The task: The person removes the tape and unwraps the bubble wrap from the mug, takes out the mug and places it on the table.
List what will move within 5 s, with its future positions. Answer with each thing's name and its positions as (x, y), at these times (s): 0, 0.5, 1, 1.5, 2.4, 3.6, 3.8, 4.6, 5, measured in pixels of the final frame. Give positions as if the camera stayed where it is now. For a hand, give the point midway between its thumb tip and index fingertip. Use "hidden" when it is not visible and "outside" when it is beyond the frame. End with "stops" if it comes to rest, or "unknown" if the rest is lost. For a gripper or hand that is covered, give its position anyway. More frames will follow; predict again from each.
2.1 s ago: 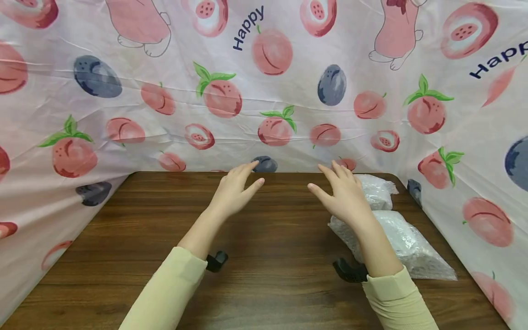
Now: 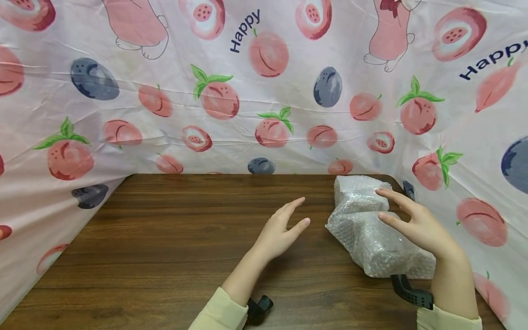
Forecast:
left hand: (298, 207) (308, 213) (321, 222) (333, 226) (353, 236) (360, 240) stops
right hand: (366, 203) (373, 208) (380, 213) (385, 218) (390, 228) (390, 232) stops

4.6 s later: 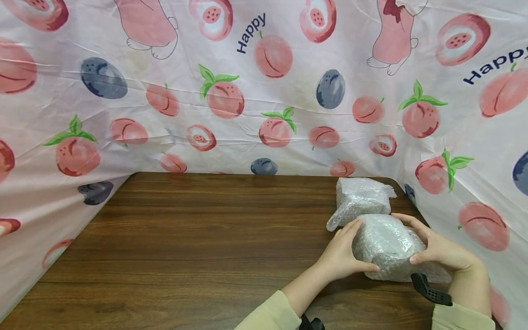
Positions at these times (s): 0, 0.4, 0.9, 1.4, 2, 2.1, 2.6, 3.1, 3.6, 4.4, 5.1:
bubble wrap sheet: (389, 247) (387, 246) (387, 242) (380, 236) (371, 229) (368, 228) (353, 226) (336, 224) (322, 224) (295, 221) (280, 218)
left hand: (360, 241) (359, 240) (360, 235) (354, 228) (344, 223) (341, 222) (325, 218) (309, 217) (295, 217) (271, 215) (256, 211)
right hand: (390, 235) (388, 235) (388, 231) (385, 226) (374, 220) (372, 219) (355, 214) (338, 213) (324, 212) (298, 210) (282, 206)

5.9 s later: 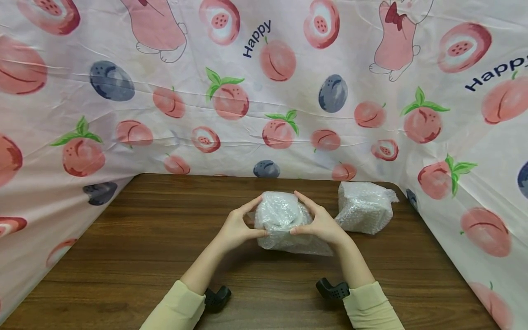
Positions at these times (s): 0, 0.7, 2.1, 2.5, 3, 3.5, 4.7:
right hand: (282, 210) (280, 209) (277, 210) (275, 216) (274, 225) (271, 226) (268, 223)

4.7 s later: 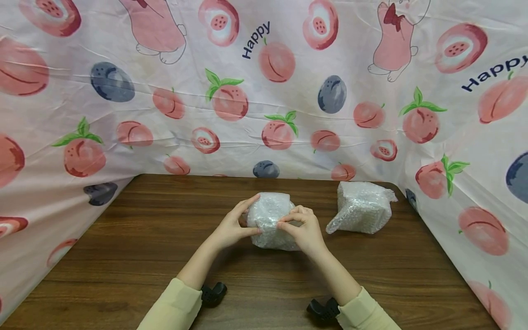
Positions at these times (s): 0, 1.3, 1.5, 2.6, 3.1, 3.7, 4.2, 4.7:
bubble wrap sheet: (272, 221) (275, 218) (275, 218) (269, 217) (266, 215) (262, 212) (259, 212) (257, 212)
left hand: (252, 212) (250, 211) (250, 211) (246, 208) (240, 206) (233, 203) (226, 206) (226, 201)
right hand: (268, 223) (288, 204) (285, 206) (268, 220) (267, 216) stops

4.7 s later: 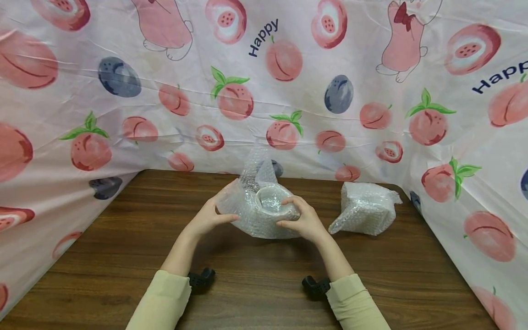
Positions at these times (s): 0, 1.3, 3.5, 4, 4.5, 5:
left hand: (230, 198) (197, 194) unknown
right hand: (270, 213) (270, 212) (279, 191) (290, 183) (299, 184) (298, 191)

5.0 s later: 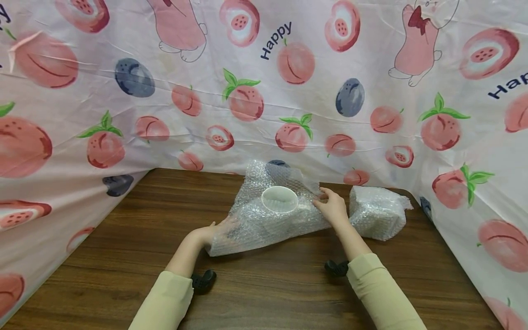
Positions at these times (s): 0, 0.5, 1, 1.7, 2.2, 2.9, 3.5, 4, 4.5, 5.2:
bubble wrap sheet: (268, 220) (268, 221) (269, 222) (269, 231) (271, 234) (273, 237) (273, 236) (274, 237) stops
right hand: (307, 193) (308, 195) (310, 195) (304, 208) (300, 222) (296, 237) (298, 240) (299, 242) (302, 241) (301, 246)

